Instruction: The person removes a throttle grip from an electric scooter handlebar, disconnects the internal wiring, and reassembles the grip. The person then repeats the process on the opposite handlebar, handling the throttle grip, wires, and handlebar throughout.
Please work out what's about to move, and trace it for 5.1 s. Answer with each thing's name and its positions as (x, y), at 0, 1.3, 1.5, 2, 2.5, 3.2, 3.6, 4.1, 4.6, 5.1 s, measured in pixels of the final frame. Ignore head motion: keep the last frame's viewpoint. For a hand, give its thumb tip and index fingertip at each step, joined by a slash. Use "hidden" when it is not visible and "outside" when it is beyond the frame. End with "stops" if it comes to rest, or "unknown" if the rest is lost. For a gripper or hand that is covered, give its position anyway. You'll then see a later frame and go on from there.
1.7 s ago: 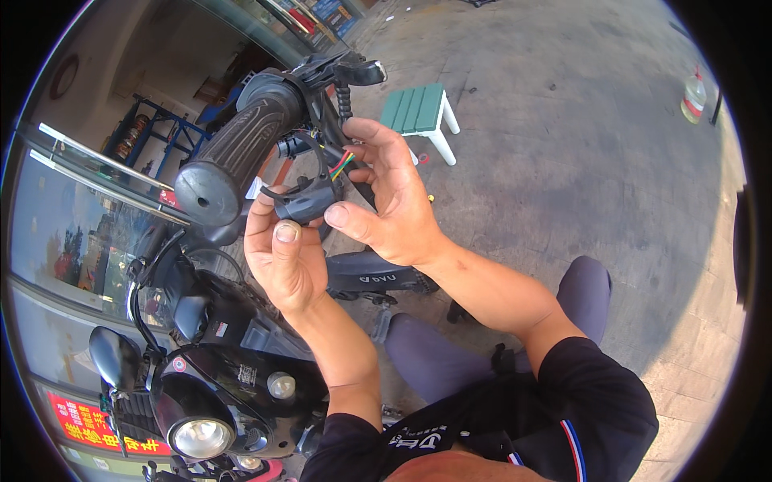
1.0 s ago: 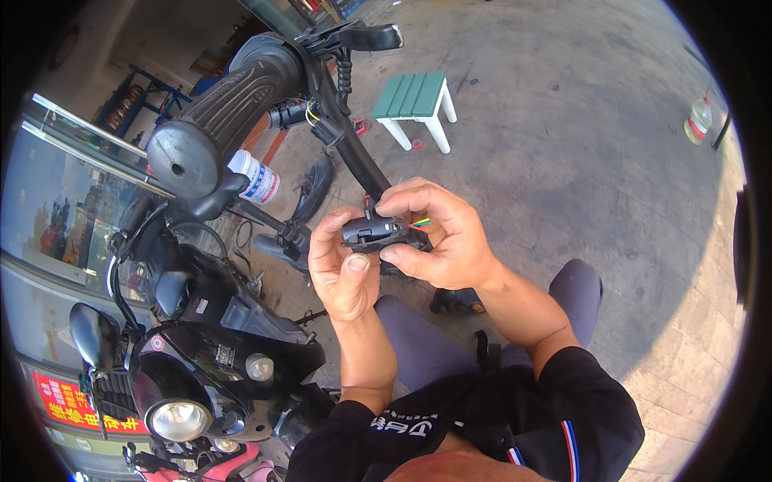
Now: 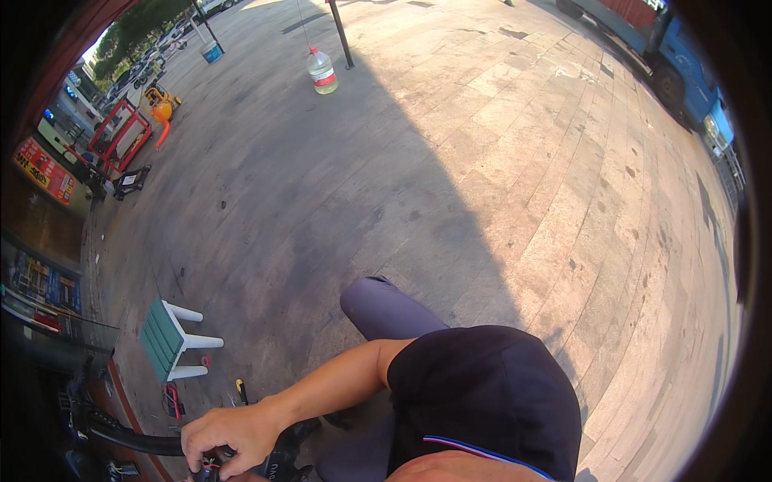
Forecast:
black switch housing with coloured wires: (210, 469) (221, 445) (220, 440) (217, 427) (214, 428) (213, 427) (217, 433) (235, 448) stops
left hand: outside/(201, 472) (222, 460)/(203, 447) (228, 458)/(203, 445) (233, 431)/(201, 436) (228, 435)/(203, 440) (226, 442)/(204, 440) (231, 452)/(205, 447) (253, 463)/(215, 457) (251, 459)/(219, 458) (253, 458)/(223, 459)
right hand: (235, 477)/(206, 469) (245, 435)/(205, 437) (241, 435)/(205, 430) (220, 415)/(210, 414) (220, 423)/(204, 411) (221, 432)/(200, 417) (230, 445)/(200, 419) (255, 459)/(226, 448) (255, 453)/(234, 450) (259, 457)/(227, 446)

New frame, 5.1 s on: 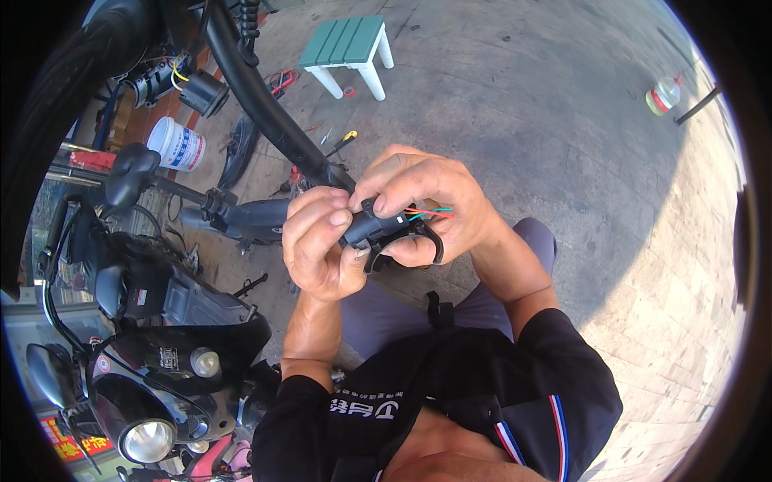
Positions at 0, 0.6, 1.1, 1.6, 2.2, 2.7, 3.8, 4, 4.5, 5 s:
black switch housing with coloured wires: (375, 227) (370, 210) (382, 192) (386, 190) (385, 184) (386, 187) (388, 170) (390, 165) (392, 174) (386, 190)
left hand: (370, 246)/(340, 210) (370, 235)/(334, 200) (364, 224)/(352, 176) (359, 197)/(360, 177) (375, 208)/(353, 170) (377, 215)/(360, 169) (366, 192)/(362, 159) (362, 195)/(356, 152) (384, 202)/(358, 152) (383, 217)/(362, 179)
right hand: (385, 259)/(378, 211) (382, 234)/(375, 193) (390, 217)/(389, 186) (398, 208)/(394, 180) (408, 199)/(394, 161) (410, 195)/(396, 171) (405, 179)/(398, 147) (405, 175)/(399, 144) (403, 174)/(403, 164) (419, 190)/(396, 167)

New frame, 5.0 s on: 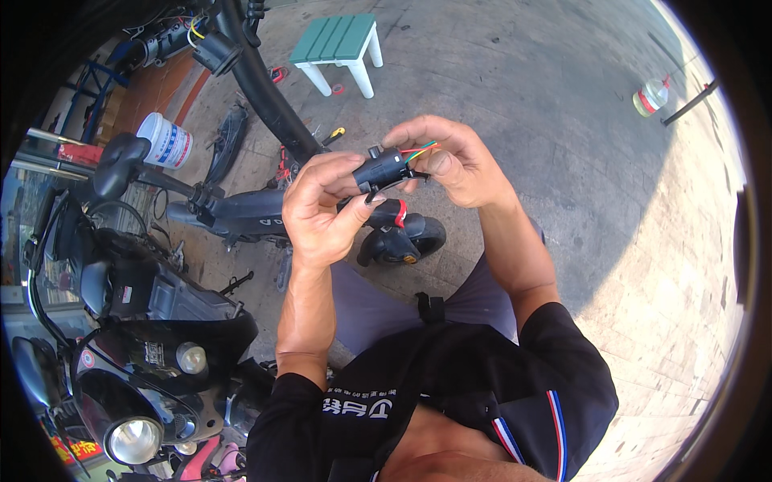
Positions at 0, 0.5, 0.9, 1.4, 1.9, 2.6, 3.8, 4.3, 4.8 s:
black switch housing with coloured wires: (381, 171) (401, 175) (401, 172) (407, 162) (406, 161) (381, 194) (367, 214) (402, 195) (414, 185)
left hand: (377, 200)/(357, 160) (402, 200)/(378, 166) (402, 199)/(380, 163) (404, 189)/(387, 156) (398, 191)/(387, 159) (371, 208)/(355, 187) (368, 230)/(352, 210) (397, 222)/(377, 190) (408, 208)/(393, 181)
right hand: (415, 169)/(391, 149) (416, 198)/(400, 147) (417, 193)/(401, 144) (427, 178)/(401, 132) (423, 181)/(400, 132) (391, 215)/(387, 172) (384, 238)/(373, 212) (418, 220)/(404, 179) (434, 208)/(418, 164)

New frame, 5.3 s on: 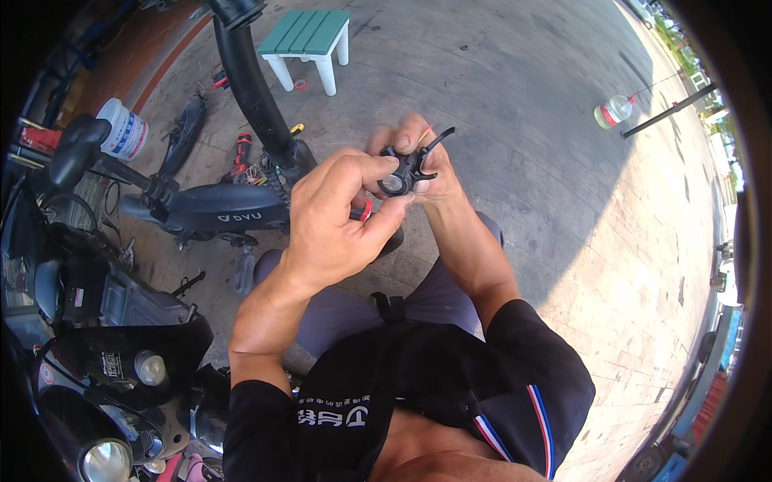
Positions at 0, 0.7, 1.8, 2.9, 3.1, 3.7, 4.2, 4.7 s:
black switch housing with coloured wires: (403, 170) (358, 165) (321, 171) (323, 148) (329, 157) (323, 146) (185, 186) (180, 194)
left hand: (395, 200)/(389, 166) (346, 188)/(330, 158) (309, 203)/(282, 153) (306, 174)/(289, 145) (316, 185)/(295, 149) (295, 167)/(298, 132) (170, 216)/(196, 168) (172, 220)/(196, 174)
right hand: (425, 192)/(404, 144) (364, 185)/(357, 148) (334, 198)/(340, 142) (322, 177)/(323, 124) (331, 187)/(332, 130) (321, 180)/(328, 119) (342, 180)/(339, 132) (339, 182)/(336, 143)

